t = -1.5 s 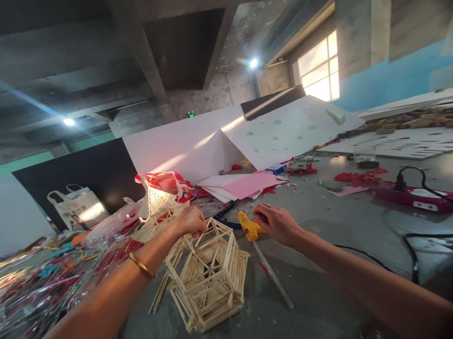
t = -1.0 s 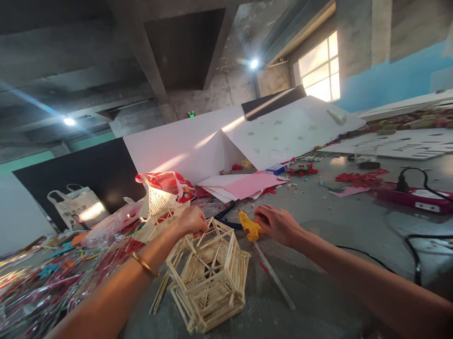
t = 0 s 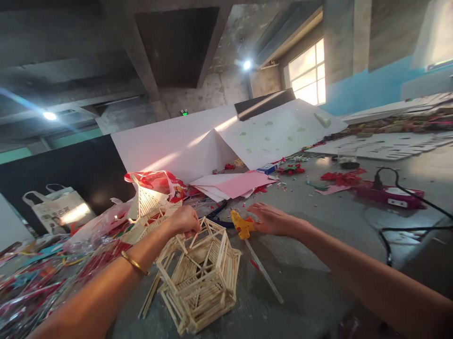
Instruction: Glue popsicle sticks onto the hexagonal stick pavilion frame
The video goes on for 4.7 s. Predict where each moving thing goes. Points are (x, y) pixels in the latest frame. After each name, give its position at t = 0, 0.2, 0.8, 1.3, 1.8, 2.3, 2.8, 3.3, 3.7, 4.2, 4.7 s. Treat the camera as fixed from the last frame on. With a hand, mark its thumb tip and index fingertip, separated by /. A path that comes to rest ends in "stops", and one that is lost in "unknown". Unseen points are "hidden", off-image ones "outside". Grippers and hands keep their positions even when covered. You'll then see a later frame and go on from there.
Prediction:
yellow hot glue gun: (241, 226) (242, 225) (252, 190) (257, 194) (257, 203) (256, 203) (255, 204) (255, 193) (252, 197) stops
thin wooden stick: (193, 240) (194, 238) (190, 213) (210, 212) (218, 209) (219, 208) (219, 211) (206, 218) (196, 223) stops
left hand: (200, 229)/(198, 234) (201, 229)/(199, 235) (192, 214)/(189, 220) (214, 212)/(211, 216) (226, 209)/(219, 214) stops
right hand: (251, 224)/(247, 218) (254, 233)/(250, 227) (253, 200)/(250, 198) (253, 204)/(256, 213) (251, 214)/(256, 212) (249, 215)/(255, 213) (248, 217)/(255, 213) (249, 200)/(255, 199) (248, 204)/(253, 203) stops

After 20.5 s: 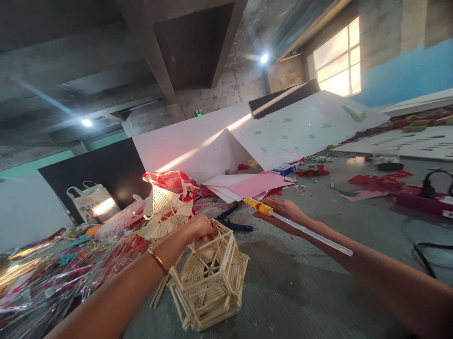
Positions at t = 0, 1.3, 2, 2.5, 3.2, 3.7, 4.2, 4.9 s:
yellow hot glue gun: (259, 206) (259, 207) (259, 209) (258, 209) (263, 234) (261, 236) (258, 239) (258, 239)
left hand: (217, 235)/(216, 240) (213, 236)/(214, 242) (210, 234)/(209, 242) (209, 233)/(207, 241) (210, 234)/(206, 240) (208, 233)/(205, 237) (199, 233)/(198, 233) (203, 231)/(198, 231)
right hand: (257, 212)/(265, 213) (256, 216)/(264, 214) (256, 218)/(265, 215) (256, 218)/(264, 216) (277, 242)/(270, 233) (220, 232)/(220, 233) (202, 246)/(200, 244) (197, 245)/(196, 241)

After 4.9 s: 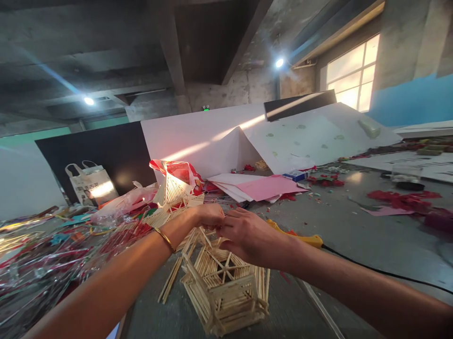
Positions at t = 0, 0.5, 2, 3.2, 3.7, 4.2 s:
left hand: (222, 229)/(217, 228) (228, 231)/(227, 236) (232, 230)/(230, 236) (217, 252)/(217, 244) (231, 250)/(232, 236) (220, 251)/(224, 241)
right hand: (222, 243)/(219, 238) (245, 245)/(244, 252) (238, 218)/(236, 226) stops

